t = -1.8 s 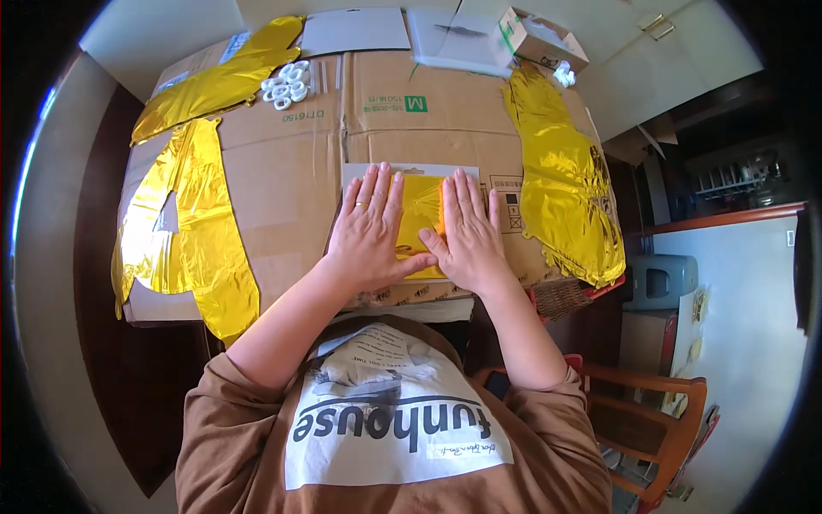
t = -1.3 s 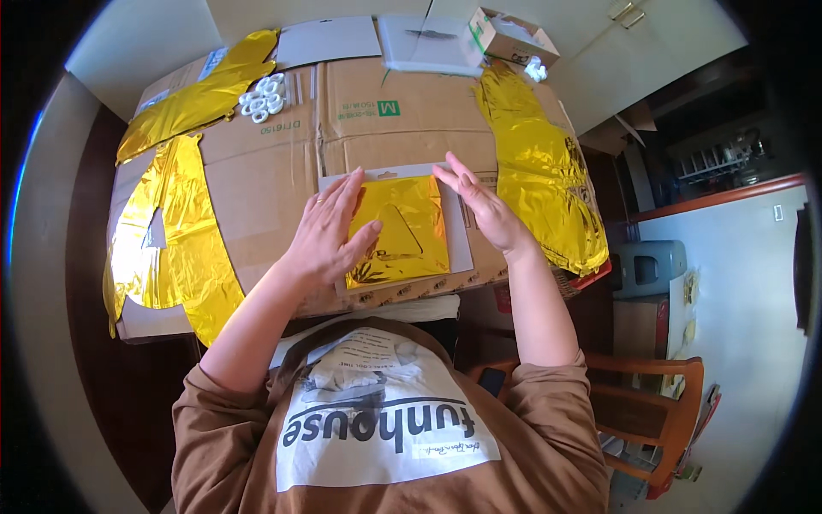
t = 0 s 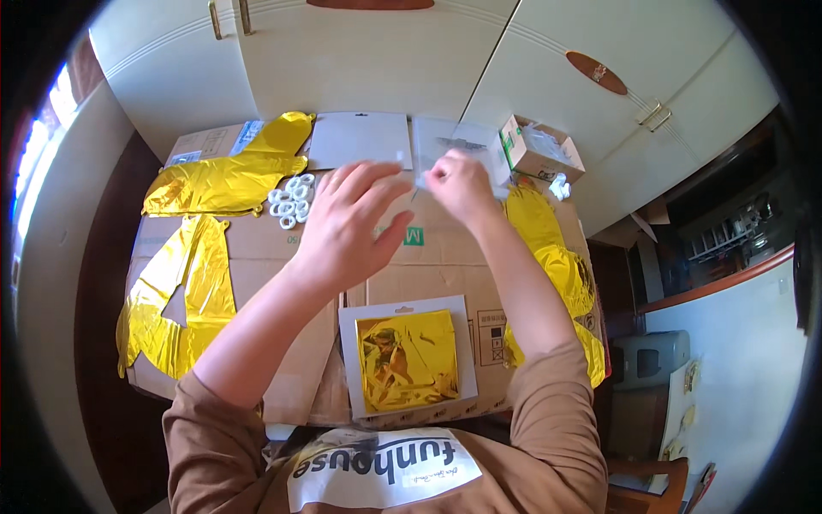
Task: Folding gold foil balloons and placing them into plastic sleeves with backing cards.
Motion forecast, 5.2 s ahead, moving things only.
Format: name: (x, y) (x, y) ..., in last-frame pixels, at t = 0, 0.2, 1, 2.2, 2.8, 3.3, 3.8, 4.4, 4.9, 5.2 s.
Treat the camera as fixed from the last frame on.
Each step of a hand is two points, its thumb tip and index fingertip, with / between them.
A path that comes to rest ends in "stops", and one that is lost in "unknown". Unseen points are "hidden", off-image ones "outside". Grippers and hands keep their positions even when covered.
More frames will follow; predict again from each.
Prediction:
folded gold foil balloon: (407, 360) (407, 360) (407, 360) (414, 403) (430, 388) (427, 397) (404, 407) (380, 413) (371, 425) (372, 423)
white backing card: (407, 357) (407, 357) (407, 357) (409, 397) (429, 380) (423, 387) (396, 399) (376, 404) (366, 421) (366, 418)
clear plastic sleeve: (455, 157) (447, 178) (415, 241) (410, 326) (417, 341) (414, 343) (387, 371) (359, 379) (367, 419) (365, 416)
left hand: (402, 221)/(406, 182) (384, 228)/(394, 191) (364, 251)/(361, 250) (365, 333)/(362, 332) (357, 350)/(363, 347) (353, 345)/(366, 339) (301, 348)/(285, 312) (328, 393)/(341, 380) (333, 452)/(348, 429) (335, 480)/(331, 423)
right hand: (428, 174)/(437, 177) (399, 215)/(410, 218) (449, 356)/(471, 320) (454, 416)/(445, 415) (454, 412)/(449, 411) (447, 422)/(441, 422) (427, 437)/(414, 438) (404, 444)/(390, 441) (401, 460)/(399, 441) (416, 463)/(409, 451)

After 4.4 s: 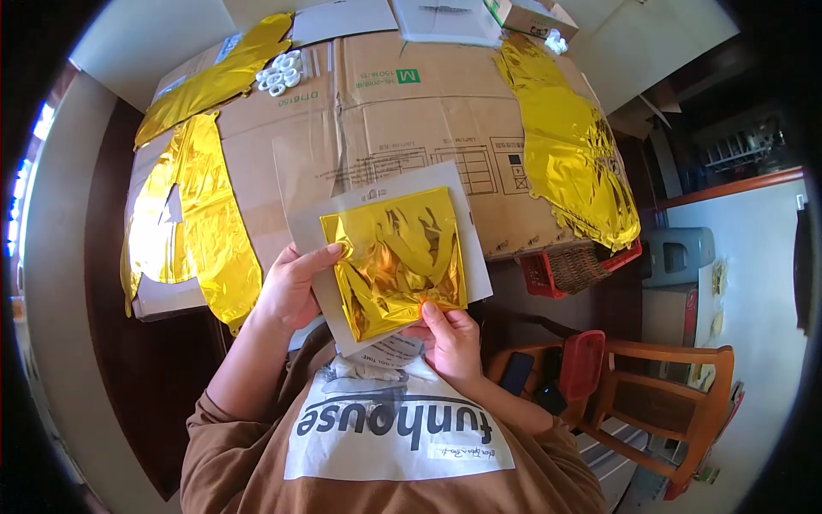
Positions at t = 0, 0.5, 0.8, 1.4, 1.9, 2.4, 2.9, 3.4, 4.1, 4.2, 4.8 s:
folded gold foil balloon: (396, 261) (387, 279) (387, 278) (400, 256) (400, 248) (413, 248) (417, 249) (416, 258) (411, 259) stops
white backing card: (390, 257) (382, 279) (380, 276) (392, 251) (391, 247) (399, 248) (404, 252) (403, 260) (399, 259) stops
clear plastic sleeve: (360, 199) (379, 266) (379, 267) (395, 252) (394, 248) (403, 249) (408, 254) (404, 264) (400, 264) stops
left hand: (332, 243)/(347, 233) (345, 319)/(362, 292) (350, 357)/(343, 292) (352, 329)/(358, 320) (366, 321)/(373, 304) (371, 325)/(379, 314) (360, 348)/(348, 348) (399, 192)/(389, 193) (388, 204)/(375, 203) (386, 203)/(376, 203) (384, 208)/(374, 213)
right hand: (430, 303)/(414, 304) (428, 325)/(424, 306) (447, 329)/(437, 318) (449, 314)/(441, 295) (453, 309)/(446, 294) (446, 314)/(441, 299) (439, 313)/(428, 301) (443, 319)/(430, 309) (439, 320)/(426, 312) stops

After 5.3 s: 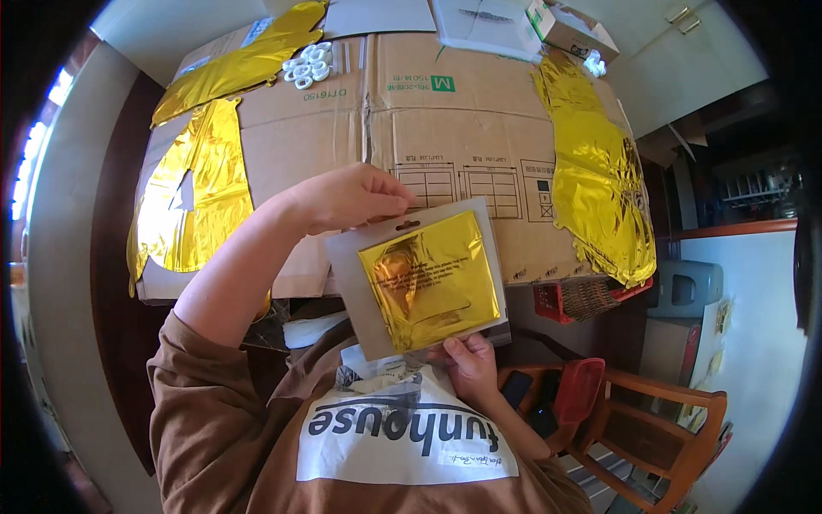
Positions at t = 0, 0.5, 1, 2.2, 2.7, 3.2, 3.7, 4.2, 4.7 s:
folded gold foil balloon: (430, 279) (448, 253) (437, 239) (429, 211) (431, 210) (432, 216) (433, 207) stops
white backing card: (417, 276) (435, 251) (427, 238) (430, 210) (432, 208) (432, 214) (433, 206) stops
clear plastic sleeve: (417, 281) (436, 258) (428, 243) (431, 215) (432, 213) (432, 218) (434, 210) stops
thin clear straw: (361, 54) (361, 54) (361, 54) (361, 54) (361, 54) (361, 54) (361, 54) (356, 61) (483, 102)
left hand: (407, 214)/(412, 211) (403, 206)/(419, 175) (404, 308)/(414, 259) (411, 281)/(414, 268) (409, 282)/(413, 273) (409, 288)/(410, 278) (427, 282)/(421, 265) stops
right hand: (448, 340)/(438, 333) (451, 314)/(446, 317) (449, 301)/(442, 303) (420, 311)/(425, 275) (418, 312)/(424, 273) (479, 274)/(475, 248) (482, 280)/(480, 253) (364, 56)/(375, 51) (482, 116)/(490, 122)

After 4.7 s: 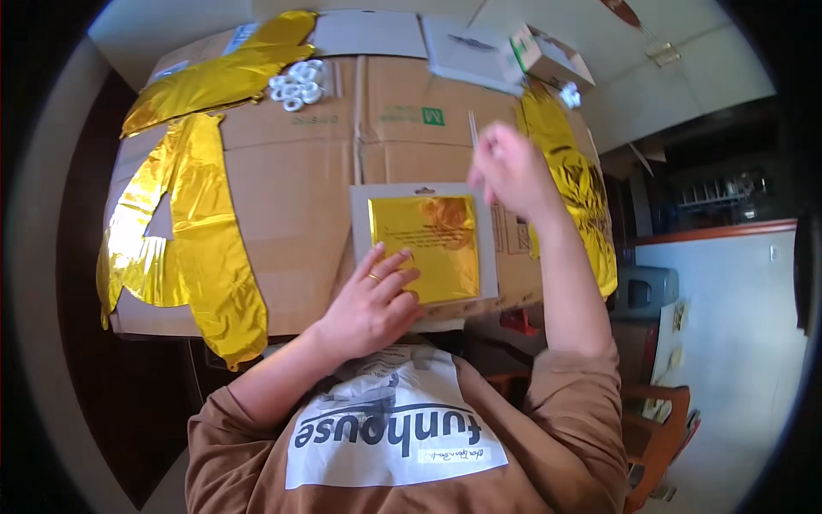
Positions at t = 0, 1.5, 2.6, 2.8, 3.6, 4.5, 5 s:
thin clear straw: (477, 144) (486, 258) (492, 258) stops
thin adhesive liner strip: hidden hidden (483, 307) (490, 311) (478, 334) hidden hidden
left hand: (416, 310)/(409, 301) (404, 304)/(406, 296) (464, 305)/(476, 298) (460, 306)/(479, 300) (460, 315)/(476, 299) (201, 344)/(193, 348) (202, 317)/(184, 307)
right hand: (472, 155)/(479, 161) (479, 296)/(483, 275) (492, 308)/(502, 304) (500, 315)/(509, 307) (497, 344)/(509, 339) (497, 304)/(497, 301) (515, 319)/(518, 309)

